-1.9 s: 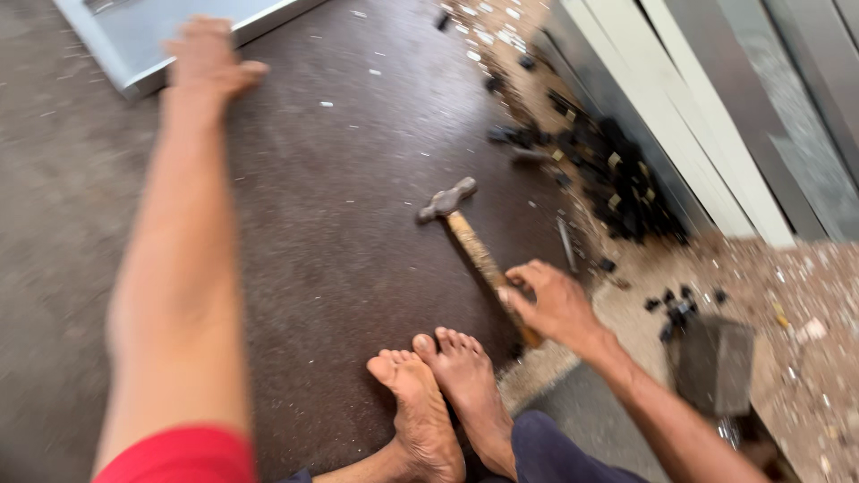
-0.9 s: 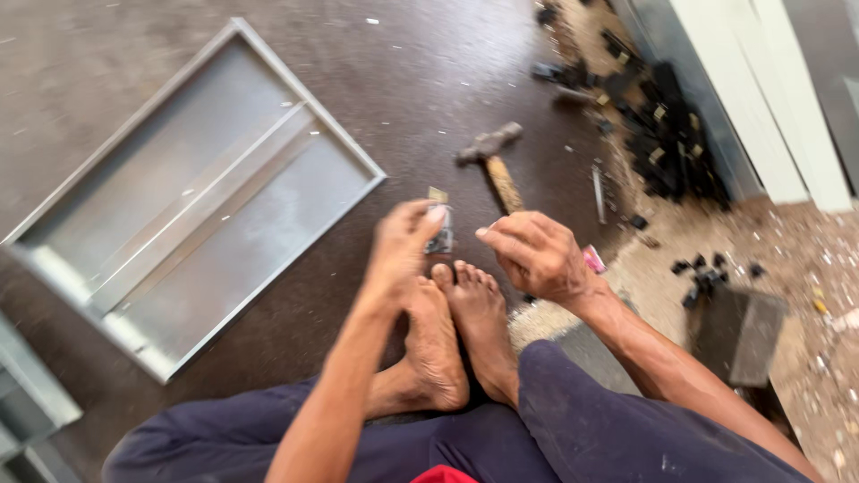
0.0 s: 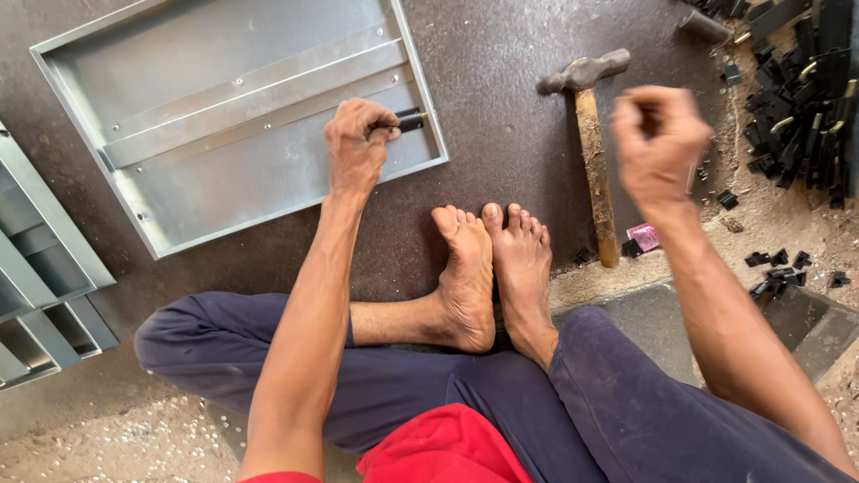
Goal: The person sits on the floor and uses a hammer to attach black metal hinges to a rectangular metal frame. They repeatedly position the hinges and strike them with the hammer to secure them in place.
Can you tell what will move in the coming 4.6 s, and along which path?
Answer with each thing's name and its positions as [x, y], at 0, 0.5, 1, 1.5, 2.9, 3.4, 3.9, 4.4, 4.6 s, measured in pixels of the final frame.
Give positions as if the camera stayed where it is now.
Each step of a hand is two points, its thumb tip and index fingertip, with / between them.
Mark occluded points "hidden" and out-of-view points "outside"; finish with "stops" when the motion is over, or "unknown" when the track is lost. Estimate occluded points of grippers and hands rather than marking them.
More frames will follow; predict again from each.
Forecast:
wooden-handled hammer: [592, 154] [592, 154] [592, 154] [592, 154] [521, 133] [600, 252] [594, 223] [624, 101] [773, 162]
black hinge with brass pin: [407, 122] [432, 115] [431, 115] [446, 98] [440, 108] [418, 116] stops
thin silver metal punch: [708, 159] [708, 159] [708, 159] [708, 159] [708, 159] [690, 177] [581, 140] [427, 88] [424, 85]
left hand: [393, 127]/[396, 120] [423, 122]/[424, 110] [419, 128]/[414, 114] [438, 119]/[431, 105] [439, 111]/[425, 114] [682, 167]/[696, 161] [497, 57]/[513, 20] [442, 85]/[442, 71] [441, 86]/[442, 70]
right hand: [633, 98]/[633, 101] [478, 107]/[472, 100] [449, 130]/[466, 119] [477, 131]/[490, 123] [545, 196]/[550, 212] [612, 299]/[622, 310] [619, 286]/[630, 286] [631, 207]/[617, 217] [606, 218]/[595, 217]

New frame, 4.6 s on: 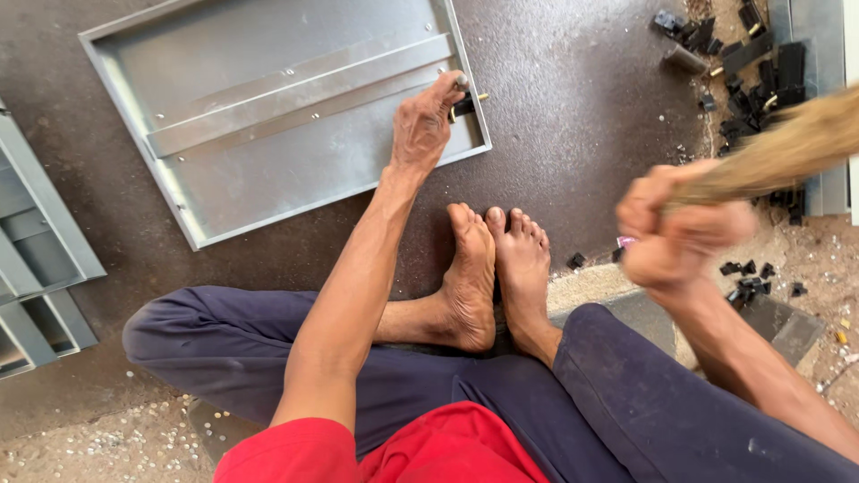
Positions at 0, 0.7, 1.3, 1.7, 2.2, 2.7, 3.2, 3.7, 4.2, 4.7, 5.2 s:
rectangular metal frame panel: [291, 101] [291, 101] [291, 101] [291, 101] [291, 101] [291, 101] [291, 101] [291, 101] [301, 103] [314, 112] [305, 105]
wooden-handled hammer: [772, 154] [616, 189] [616, 198] [571, 170] [541, 156] [562, 171] [644, 202] [644, 202] [644, 202] [612, 206] [527, 160]
thin silver metal punch: [459, 86] [521, 129] [662, 73] stops
thick dark steel punch: [685, 59] [685, 59] [515, 36] [452, 94] [464, 106] [454, 89] [626, 245] stops
left hand: [460, 93]/[463, 78] [527, 118]/[532, 78] [519, 69]/[522, 43] [449, 99]/[454, 84] [450, 101]/[458, 78] [450, 105]/[455, 74] [489, 138]/[464, 105] [480, 179]/[453, 132] [466, 125]/[444, 122] [453, 163]/[438, 154] [455, 160]/[442, 152]
right hand: [628, 206]/[613, 208] [628, 245]/[628, 259] [623, 258]/[619, 284] [596, 226]/[594, 254] [567, 209]/[569, 233] [567, 219]/[579, 237] [702, 163]/[716, 155] [706, 163]/[700, 164] [490, 131]/[503, 91] [626, 251]/[642, 249] [546, 210]/[552, 225]

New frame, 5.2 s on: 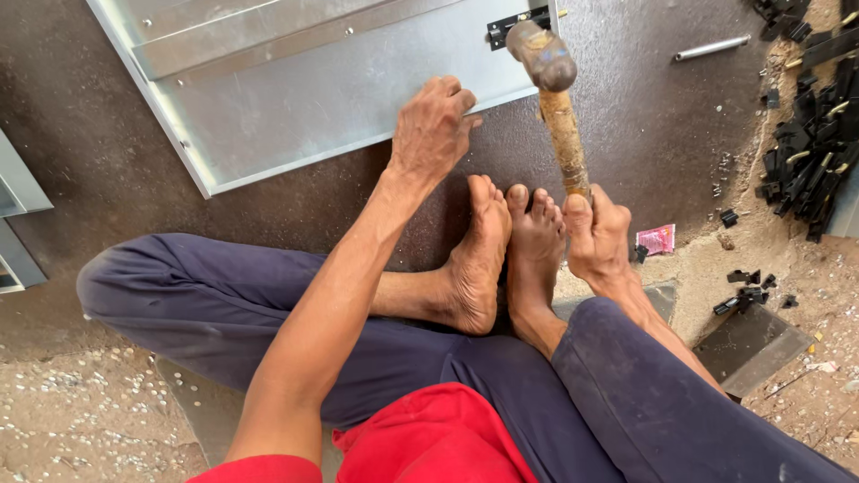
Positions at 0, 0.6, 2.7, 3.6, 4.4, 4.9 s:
rectangular metal frame panel: [322, 30] [322, 30] outside [391, 34] [384, 25] [384, 25]
wooden-handled hammer: [564, 134] [574, 123] hidden [674, 169] stops
black hinge with brass pin: hidden hidden hidden [841, 110] outside outside
right hand: [572, 192]/[571, 208] [580, 199]/[574, 209] [618, 85]/outside [828, 108]/[844, 99] [743, 85]/[748, 82] [748, 67]/[744, 57]

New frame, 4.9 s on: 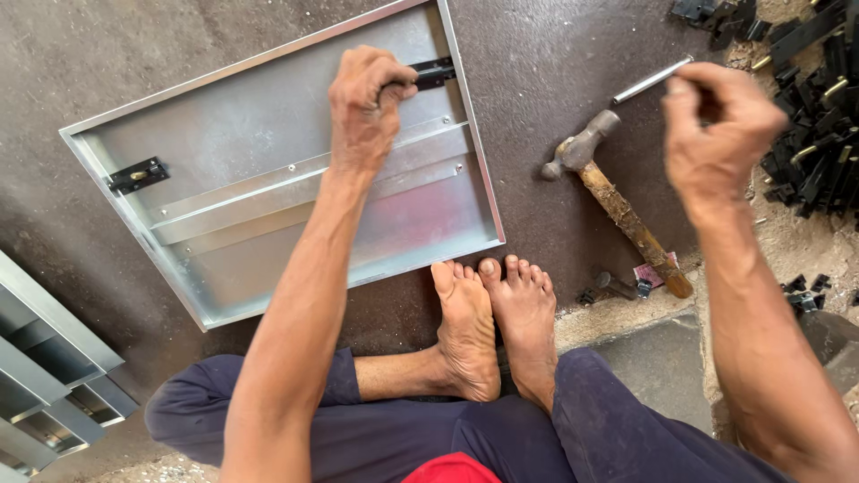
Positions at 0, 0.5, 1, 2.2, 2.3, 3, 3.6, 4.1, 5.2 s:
wooden-handled hammer: [615, 208] [615, 208] [615, 208] [615, 208] [615, 208] [538, 97] [618, 130] [700, 200] [647, 94]
black hinge with brass pin: [427, 75] [427, 107] [436, 43] [437, 24] [431, 36] [431, 47] [452, 50] stops
thin silver metal punch: [651, 81] [651, 81] [651, 81] [651, 81] [651, 81] [651, 81] [651, 81] hidden outside
left hand: [414, 78]/[412, 69] [398, 118]/[401, 104] [430, 63]/[420, 39] [440, 51]/[426, 35] [443, 41]/[422, 41] [441, 51]/[423, 39] [452, 65]/[437, 32] [555, 15]/outside [488, 28]/[490, 1]
right hand: [692, 76]/[685, 65] [543, 65]/[537, 82] [582, 30]/[575, 22] [497, 99]/[516, 76] [554, 162]/[576, 134] [559, 167]/[566, 183] [613, 190]/[607, 219] [685, 262]/[667, 286] [650, 161]/[650, 197]

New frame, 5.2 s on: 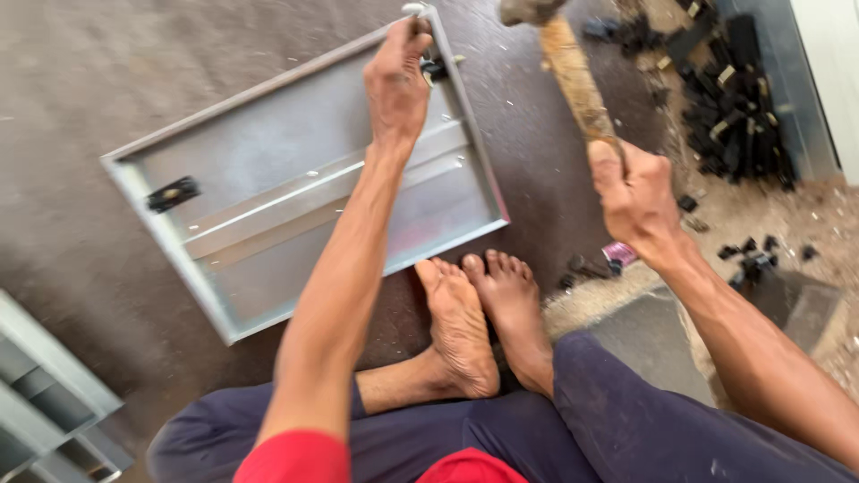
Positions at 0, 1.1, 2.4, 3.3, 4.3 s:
rectangular metal frame panel: [314, 185] [314, 185] [314, 185] [314, 185] [168, 276]
wooden-handled hammer: [574, 83] [637, 117] [495, 53] [585, 244] [585, 244]
thin silver metal punch: [415, 16] [530, 97] [580, 11] stops
thick dark steel punch: [588, 268] hidden [406, 16] [605, 143] [605, 143]
left hand: [426, 47]/[424, 22] [606, 129]/[579, 120] [402, 29]/outside [416, 51]/[402, 45] [333, 127]/[315, 149]
right hand: [589, 139]/[596, 172] [646, 182]/[633, 214] [529, 114]/[539, 145] [626, 228]/[628, 220] [420, 71]/[424, 42]

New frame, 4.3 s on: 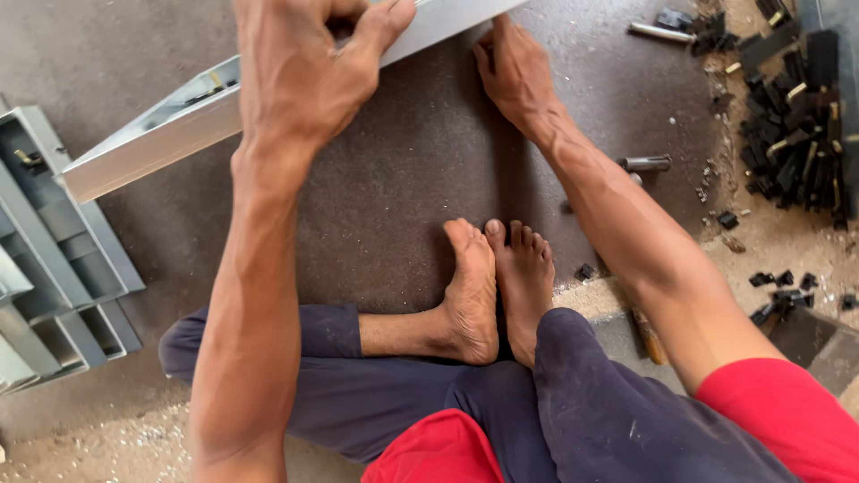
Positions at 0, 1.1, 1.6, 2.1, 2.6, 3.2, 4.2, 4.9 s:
rectangular metal frame panel: [235, 101] hidden [353, 126] [353, 126] [353, 126] [353, 126] [188, 227] outside
wooden-handled hammer: [642, 326] [537, 116] [511, 82] [496, 71] [526, 72] [590, 150] [573, 190] [573, 190]
right hand: [482, 52]/[492, 26] [579, 201]/[590, 190] [553, 153]/[559, 181] [556, 149]/[561, 177] [572, 123]/[568, 160] [601, 206]/[608, 228] [366, 294]/[349, 278] [211, 246]/[213, 234]

